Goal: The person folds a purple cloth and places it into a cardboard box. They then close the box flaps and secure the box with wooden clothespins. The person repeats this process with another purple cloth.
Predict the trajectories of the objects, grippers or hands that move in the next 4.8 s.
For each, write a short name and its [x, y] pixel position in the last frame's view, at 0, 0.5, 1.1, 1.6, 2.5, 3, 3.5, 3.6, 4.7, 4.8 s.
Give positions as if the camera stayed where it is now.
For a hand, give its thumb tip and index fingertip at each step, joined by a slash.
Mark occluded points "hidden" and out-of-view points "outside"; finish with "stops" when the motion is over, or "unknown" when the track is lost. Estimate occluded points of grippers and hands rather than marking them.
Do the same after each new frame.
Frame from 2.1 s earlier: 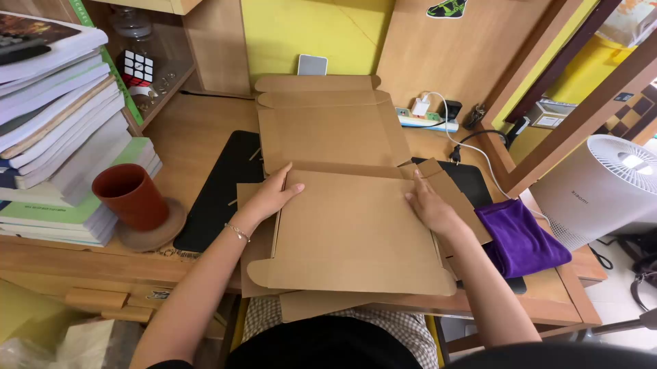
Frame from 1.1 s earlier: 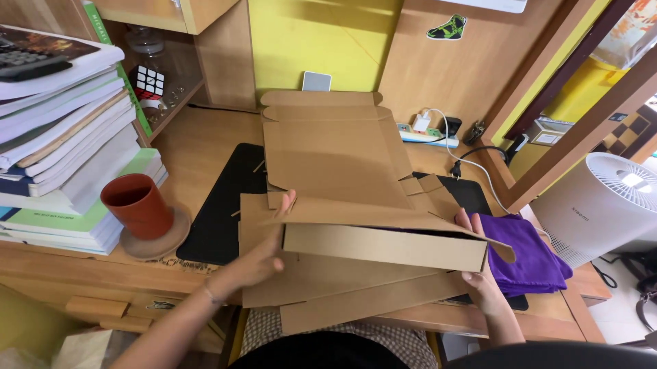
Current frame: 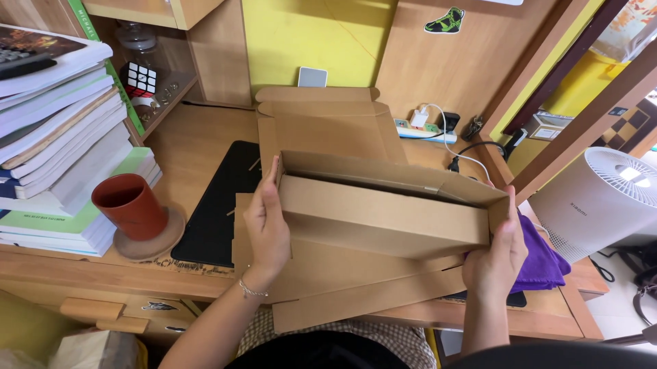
brown cardboard mailer box: [382, 208] [380, 206] [382, 210] [382, 222] [217, 326] [104, 368] stops
folded purple cloth: [539, 254] [539, 254] [539, 254] [539, 254] [539, 254] [539, 254] [514, 249] [515, 249] [338, 232] [332, 230]
left hand: [267, 185]/[275, 158] [279, 172]/[289, 143] [293, 179]/[275, 147] [285, 199]/[297, 181] [136, 298]/[158, 261] unknown
right hand: [514, 221]/[515, 190] [500, 212]/[504, 189] [487, 218]/[498, 205] [495, 241]/[502, 222] [387, 281]/[392, 242] [472, 248]/[490, 224] [468, 272]/[497, 237] [471, 269]/[498, 239] [378, 222]/[376, 219] [369, 215]/[376, 219]

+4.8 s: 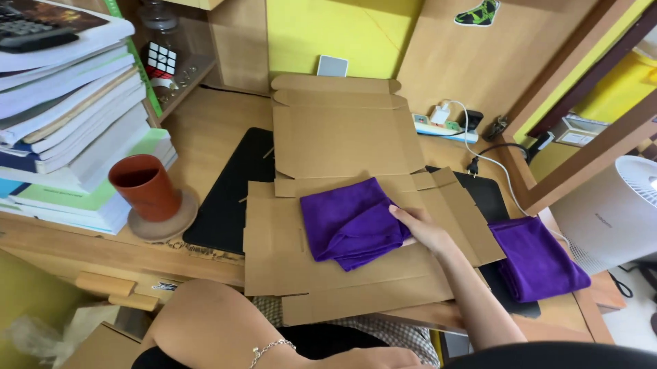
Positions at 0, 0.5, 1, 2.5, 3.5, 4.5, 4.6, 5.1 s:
brown cardboard mailer box: [349, 180] [349, 180] [349, 180] [349, 180] [367, 195] [371, 185] [367, 186] [377, 183]
folded purple cloth: [352, 221] [370, 220] [371, 224] [378, 235] [404, 233] stops
left hand: outside [407, 291]/[409, 282] [412, 246]/[407, 238] [365, 274]/[376, 261] [293, 179]/[297, 183] [302, 197]/[316, 164] [293, 182]/[308, 169] [305, 181]/[311, 181]
right hand: [385, 209]/[391, 214] [393, 229]/[397, 231] [415, 247]/[410, 233] [413, 239]/[418, 228] [338, 317]/[340, 310] [393, 293]/[396, 304] [374, 298]/[380, 304] [322, 278]/[343, 266]

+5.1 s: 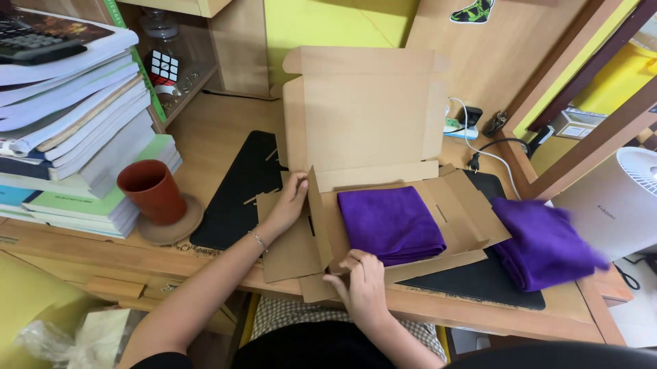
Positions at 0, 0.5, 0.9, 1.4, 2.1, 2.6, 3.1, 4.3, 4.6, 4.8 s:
brown cardboard mailer box: [375, 179] [376, 178] [373, 176] [375, 177] [370, 176] [368, 179] [358, 177] stops
left hand: [306, 181]/[312, 180] [310, 185]/[309, 168] [310, 184]/[309, 173] [307, 182]/[308, 172] [297, 181]/[299, 165] [351, 190]/[346, 196] [431, 264]/[436, 254] [440, 253]/[426, 207] [453, 263]/[434, 200] [454, 275]/[435, 205]
right hand: [325, 275]/[345, 263] [324, 271]/[336, 252] [330, 266]/[336, 256] [327, 256]/[324, 243] [376, 185]/[364, 177] [438, 186]/[437, 185] [432, 196]/[428, 195] [434, 193]/[429, 196] [454, 199]/[461, 202] [445, 201]/[447, 199]

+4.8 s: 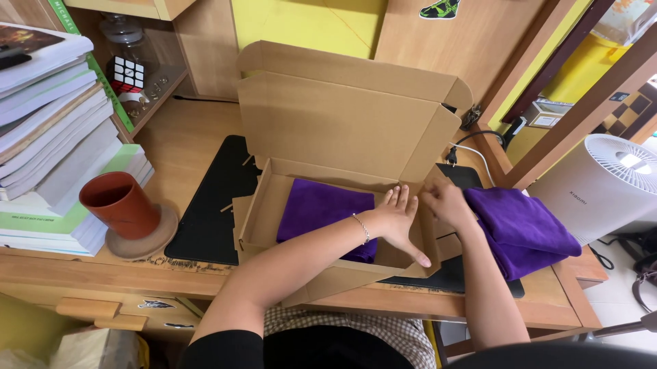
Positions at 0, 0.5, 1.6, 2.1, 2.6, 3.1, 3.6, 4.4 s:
brown cardboard mailer box: [341, 176] [334, 176] [338, 176] [339, 175] [338, 176] [332, 177] [318, 178] [325, 178]
left hand: [433, 270]/[413, 201] [417, 256]/[407, 188] [418, 256]/[406, 187] [392, 226]/[405, 190] [393, 239]/[393, 195] [396, 279]/[411, 239] [398, 270]/[391, 246] [233, 144]/[228, 147]
right hand: [425, 196]/[427, 194] [412, 192]/[407, 187] [413, 180]/[403, 173] [421, 185]/[424, 181] [401, 198]/[406, 192] [395, 192]/[398, 187] [376, 230]/[378, 200] [382, 221]/[396, 202]

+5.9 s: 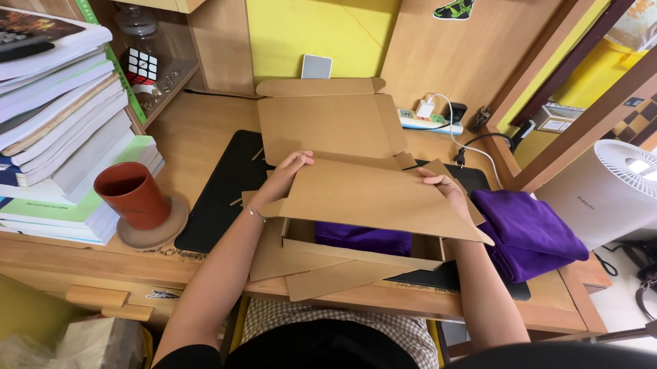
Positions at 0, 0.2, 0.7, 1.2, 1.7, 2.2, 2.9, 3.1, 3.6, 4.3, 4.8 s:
brown cardboard mailer box: [364, 205] [364, 208] [359, 217] [361, 219] [339, 206] [343, 202] [372, 174] [388, 174] [383, 158] stops
left hand: [304, 158]/[313, 159] [309, 163]/[303, 150] [307, 171]/[300, 151] [283, 208]/[290, 174] [296, 182]/[267, 130] [281, 141]/[264, 121] [313, 192]/[298, 144] [301, 190]/[305, 146] [301, 128]/[288, 96] [297, 111]/[298, 86] [293, 114]/[297, 90]
right hand: [431, 187]/[423, 178] [424, 182]/[428, 165] [417, 192]/[428, 170] [421, 225]/[422, 197] [408, 222]/[417, 170] [421, 213]/[406, 177] [443, 189]/[452, 160] [472, 178]/[466, 154] [474, 157]/[481, 145] [484, 143]/[489, 123] [485, 143]/[486, 124]

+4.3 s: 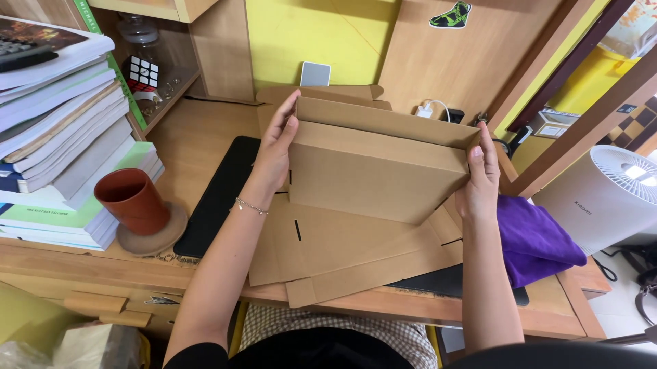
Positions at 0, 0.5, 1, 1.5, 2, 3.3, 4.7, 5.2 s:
brown cardboard mailer box: [378, 162] [378, 164] [381, 165] [378, 172] [377, 174] [356, 218] [73, 292] [73, 292]
left hand: [296, 115]/[296, 91] [292, 119]/[296, 95] [290, 120]/[296, 95] [296, 130]/[291, 131] [293, 139]/[303, 126] [308, 165]/[295, 154] outside unknown
right hand: [480, 147]/[485, 127] [481, 147]/[482, 128] [483, 152]/[485, 131] [474, 161]/[469, 161] [474, 163]/[469, 154] [420, 178]/[415, 181] [397, 197]/[394, 192] [391, 202]/[388, 197]

